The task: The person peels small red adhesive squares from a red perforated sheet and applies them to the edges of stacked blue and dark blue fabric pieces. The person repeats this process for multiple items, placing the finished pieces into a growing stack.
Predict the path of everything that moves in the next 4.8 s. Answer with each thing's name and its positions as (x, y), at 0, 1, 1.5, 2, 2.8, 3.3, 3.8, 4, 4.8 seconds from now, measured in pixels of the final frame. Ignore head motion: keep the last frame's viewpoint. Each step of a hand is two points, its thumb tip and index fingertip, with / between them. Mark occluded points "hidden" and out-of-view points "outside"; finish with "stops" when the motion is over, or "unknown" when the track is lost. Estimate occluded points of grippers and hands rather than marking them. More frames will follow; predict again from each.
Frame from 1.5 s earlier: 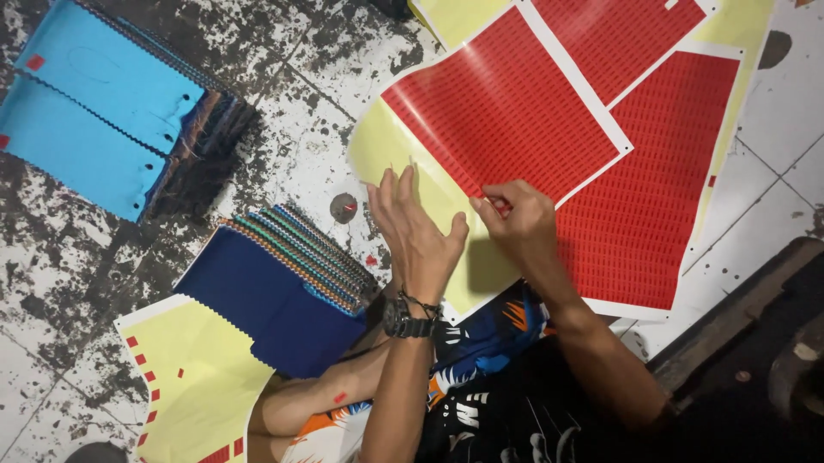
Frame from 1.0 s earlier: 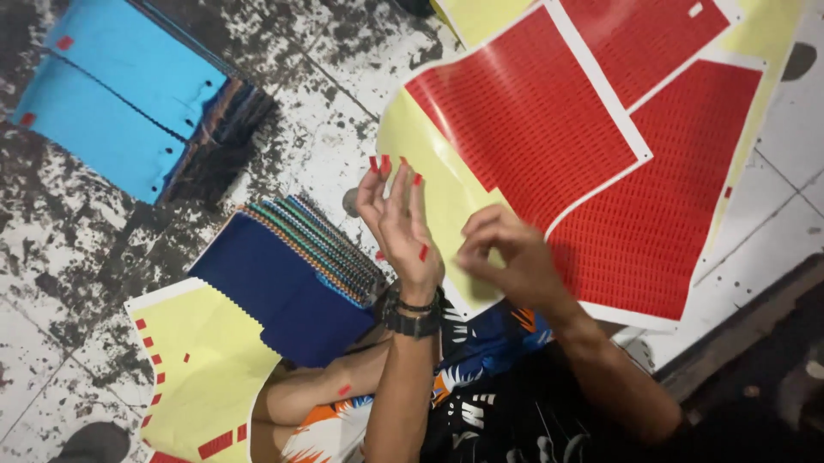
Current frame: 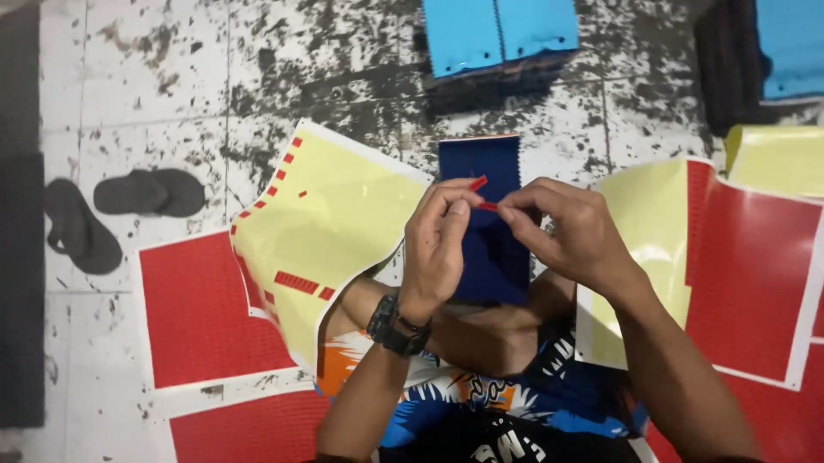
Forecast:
small red sticker: (488, 206) (453, 155) (453, 153) (454, 151) hidden hidden hidden hidden hidden
small red sticker: hidden hidden hidden hidden (442, 164) (456, 157) stops
left hand: (460, 199)/(482, 199) (445, 176)/(445, 165) (442, 176)/(451, 159) (440, 176)/(448, 148) (429, 177)/(439, 143) (430, 171)/(430, 149) (442, 174)/(442, 169) (439, 175)/(448, 161) (398, 173)/(389, 138)
right hand: (505, 205)/(500, 206) (462, 160)/(463, 159) (468, 159)/(481, 150) (475, 148)/(478, 146) (473, 182)/(468, 168) (466, 163)/(464, 162) (465, 160)/(468, 158) (465, 157)/(470, 156) (477, 154)/(474, 140)

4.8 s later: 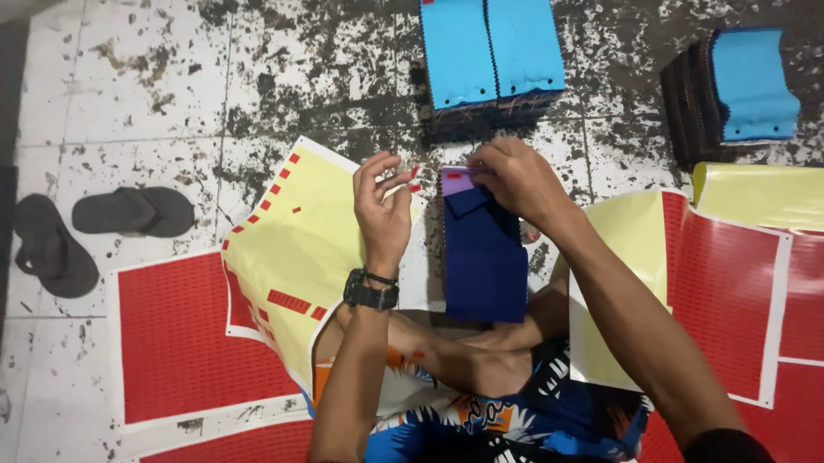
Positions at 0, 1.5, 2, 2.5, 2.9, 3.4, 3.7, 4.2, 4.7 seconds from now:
small red sticker: (415, 188) hidden (452, 173) hidden hidden hidden hidden hidden hidden
small red sticker: hidden hidden hidden (448, 190) (460, 176) (452, 175) (453, 175) hidden hidden
small red sticker: hidden hidden hidden (421, 227) hidden hidden hidden hidden (459, 193)
left hand: (402, 194)/(395, 161) (441, 196)/(448, 182) (429, 194)/(440, 170) (425, 186)/(421, 152) (438, 184)/(440, 174) (444, 194)/(447, 185) (443, 194)/(449, 182) (420, 157)/(426, 143) (422, 147)/(425, 138)
right hand: (475, 179)/(473, 165) (462, 181)/(465, 184) (471, 173)/(476, 176) (466, 196)/(462, 187) (470, 181)/(468, 182) (462, 181)/(465, 182) (473, 179)/(474, 162) (474, 223)/(473, 211) (469, 200)/(464, 198)

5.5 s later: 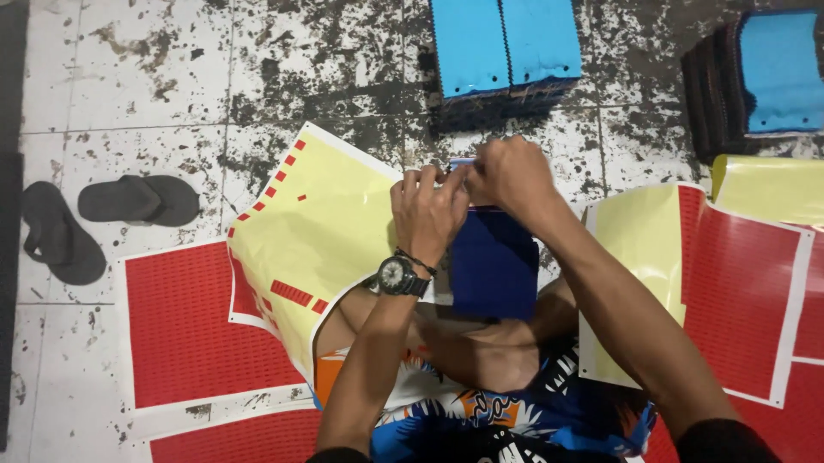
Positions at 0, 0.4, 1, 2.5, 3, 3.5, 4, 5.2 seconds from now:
left hand: (457, 188)/(464, 171) (454, 184)/(456, 166) (442, 170)/(448, 155) (440, 138)/(456, 133) (456, 189)/(453, 187) (453, 186)/(459, 173) (450, 187)/(457, 168) (455, 160)/(469, 169)
right hand: (472, 174)/(482, 172) (491, 162)/(495, 169) (492, 168)/(501, 179) (468, 211)/(464, 208) (476, 176)/(481, 176) (473, 167)/(478, 166) (488, 161)/(490, 160) (501, 196)/(490, 163)

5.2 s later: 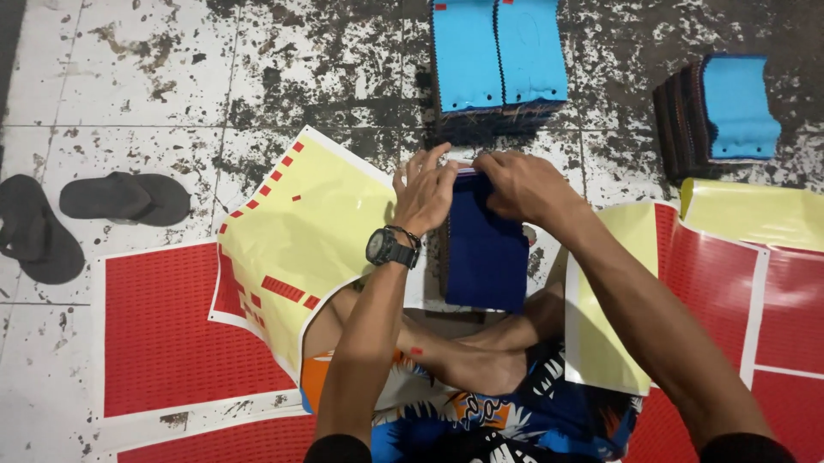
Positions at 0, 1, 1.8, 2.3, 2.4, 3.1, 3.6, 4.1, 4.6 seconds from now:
red sticker sheet with yellow backing: (663, 298) (663, 298) (663, 298) (671, 300) (671, 301) (672, 297) (679, 302) (679, 298) (684, 297)
left hand: (453, 163)/(464, 174) (463, 193)/(473, 176) (655, 298)/(668, 295) (642, 332)/(661, 299) (642, 328)/(656, 301) (635, 316)/(683, 281) (658, 303)/(645, 250) (639, 315)/(693, 277) (649, 316)/(690, 261)
right hand: (493, 201)/(484, 170) (488, 297)/(494, 280) (654, 305)/(654, 304) (634, 316)/(640, 313) (635, 314)/(641, 312) (624, 311)/(635, 306) (629, 306)/(642, 304) (628, 306)/(638, 302) (637, 300)/(641, 300)

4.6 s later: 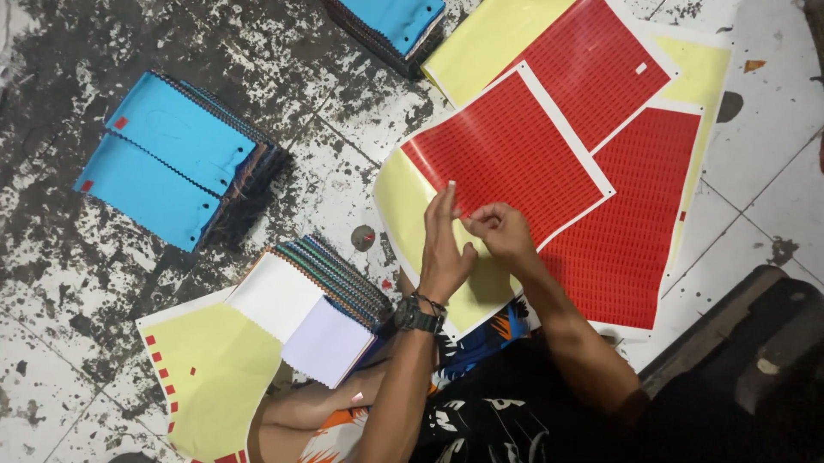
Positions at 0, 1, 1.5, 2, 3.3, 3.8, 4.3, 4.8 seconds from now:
left hand: (470, 247)/(454, 185) (469, 248)/(464, 189) (470, 250)/(460, 185) (469, 223)/(422, 190) (450, 232)/(403, 192) (446, 209)/(416, 168) (456, 208)/(420, 158) (421, 193)/(393, 170)
right hand: (466, 222)/(473, 214) (471, 220)/(475, 213) (462, 216)/(464, 215) (494, 211)/(470, 209) (470, 227)/(457, 225) (459, 216)/(469, 206) (466, 212)/(470, 211) (458, 228)/(457, 218)

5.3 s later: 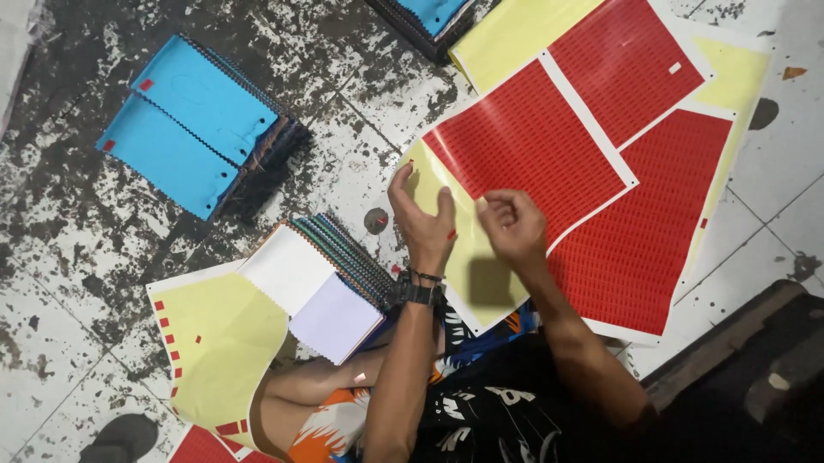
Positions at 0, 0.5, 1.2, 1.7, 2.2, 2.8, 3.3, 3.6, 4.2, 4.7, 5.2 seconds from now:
fabric swatch bundle with dark blue cover: (312, 293) (312, 293) (312, 293) (312, 293) (312, 293) (331, 298) (337, 290) (334, 290) (330, 296) (323, 303) (333, 294)
small red sticker: hidden hidden (383, 196) (250, 331) (245, 346) (257, 287) (263, 272) (256, 277) hidden hidden hidden
small red sticker: hidden hidden (367, 180) (250, 323) (225, 343) hidden hidden hidden hidden (246, 303) (268, 287)
small red sticker: (452, 235) (430, 244) (395, 258) (272, 406) (258, 417) hidden hidden hidden (271, 350) (275, 344) (283, 340)
left hand: (445, 190)/(409, 163) (465, 192)/(432, 144) (350, 214)/(345, 191) (213, 362)/(239, 322) (201, 381)/(245, 345) (271, 299)/(268, 291) (272, 297)/(264, 284) (270, 300)/(259, 279) (242, 323)/(213, 309) (255, 318)/(228, 295) (264, 314)/(236, 289)
right hand: (481, 208)/(490, 197) (474, 209)/(479, 199) (405, 269)/(409, 261) (287, 324)/(272, 320) (262, 336)/(257, 337) (263, 283)/(264, 279) (277, 267)/(280, 262) (270, 257)/(268, 245) (269, 270)/(273, 271) (269, 294)/(263, 286) (279, 279)/(278, 276)

